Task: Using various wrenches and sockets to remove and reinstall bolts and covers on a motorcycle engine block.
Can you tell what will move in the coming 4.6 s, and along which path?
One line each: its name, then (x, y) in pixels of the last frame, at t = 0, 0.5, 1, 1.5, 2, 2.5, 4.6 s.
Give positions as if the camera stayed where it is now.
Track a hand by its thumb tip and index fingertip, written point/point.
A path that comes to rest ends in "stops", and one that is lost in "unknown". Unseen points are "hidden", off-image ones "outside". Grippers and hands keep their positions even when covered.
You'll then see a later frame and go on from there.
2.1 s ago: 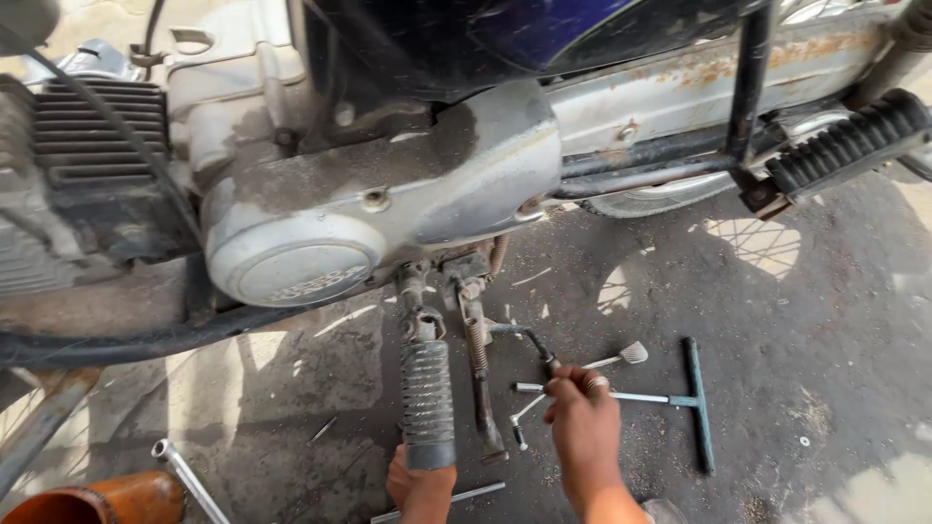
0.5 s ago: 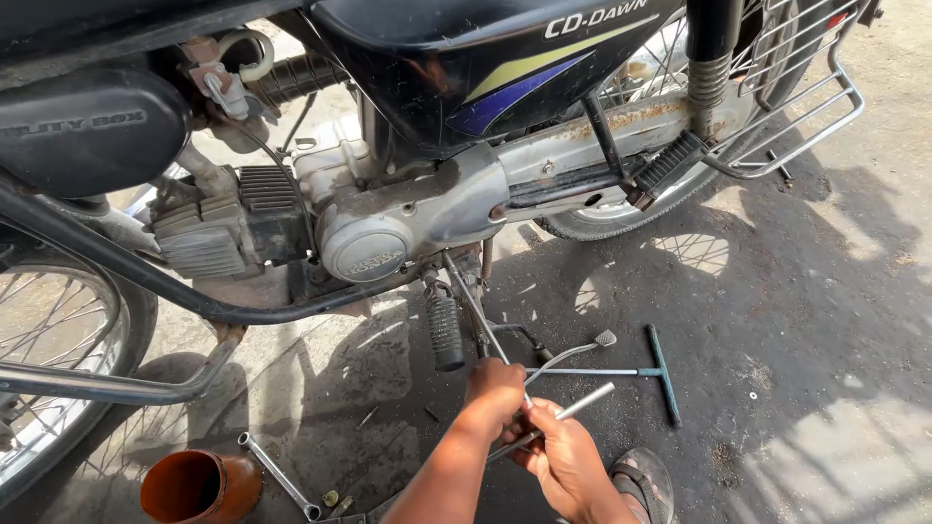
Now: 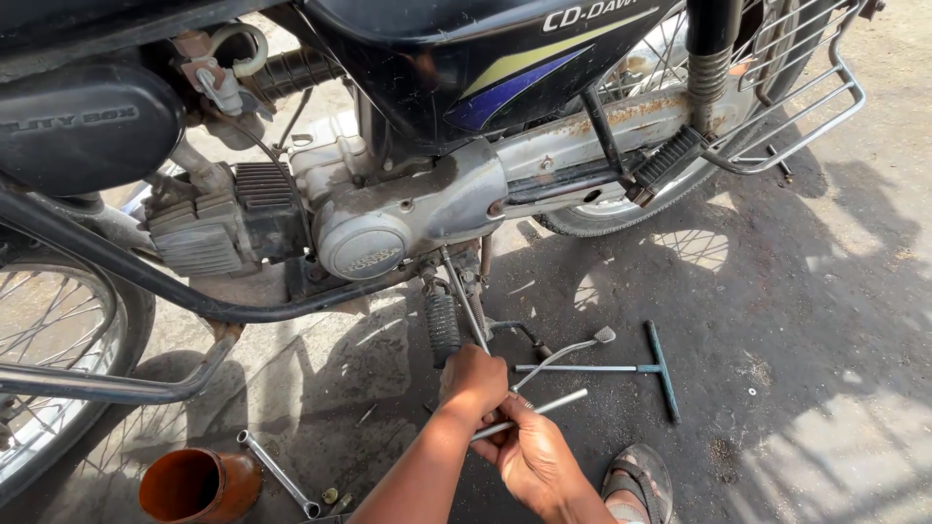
silver T-handle socket wrench: (486, 354) (482, 360) (483, 344) (535, 312) (506, 357) (510, 366) (503, 368)
left hand: (495, 361)/(493, 378) (588, 377)/(562, 346) (600, 387)/(569, 389) (549, 360)/(545, 343) (518, 365)/(506, 367) (516, 357)/(502, 358) (492, 341)/(489, 347)
right hand: (505, 396)/(490, 399) (492, 388)/(478, 392) (492, 378)/(482, 388) (529, 393)/(536, 376) (586, 386)/(616, 360) (535, 438)/(552, 395) unknown

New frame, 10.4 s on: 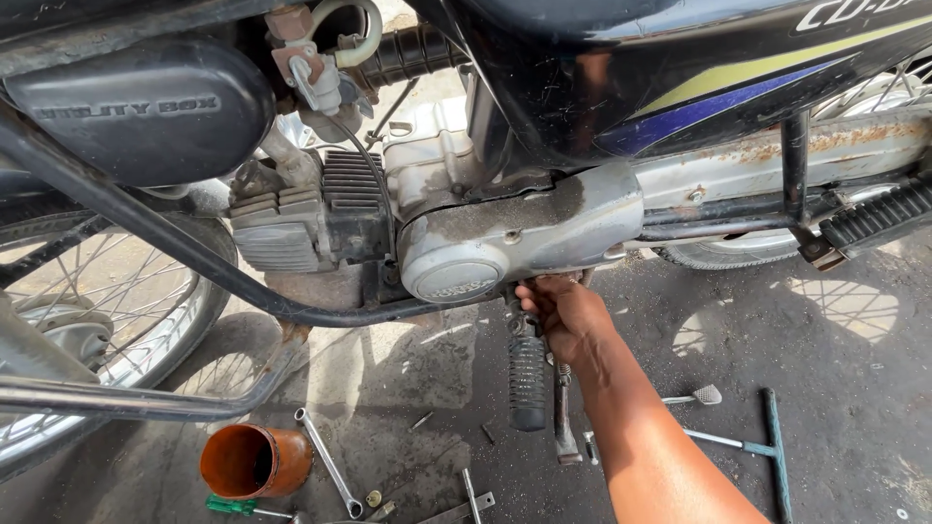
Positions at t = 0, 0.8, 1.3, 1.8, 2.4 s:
right hand: (544, 279)/(536, 278) (570, 287)/(564, 293) (532, 448)/(539, 462) (674, 268)/(678, 256) (631, 192)/(629, 184)

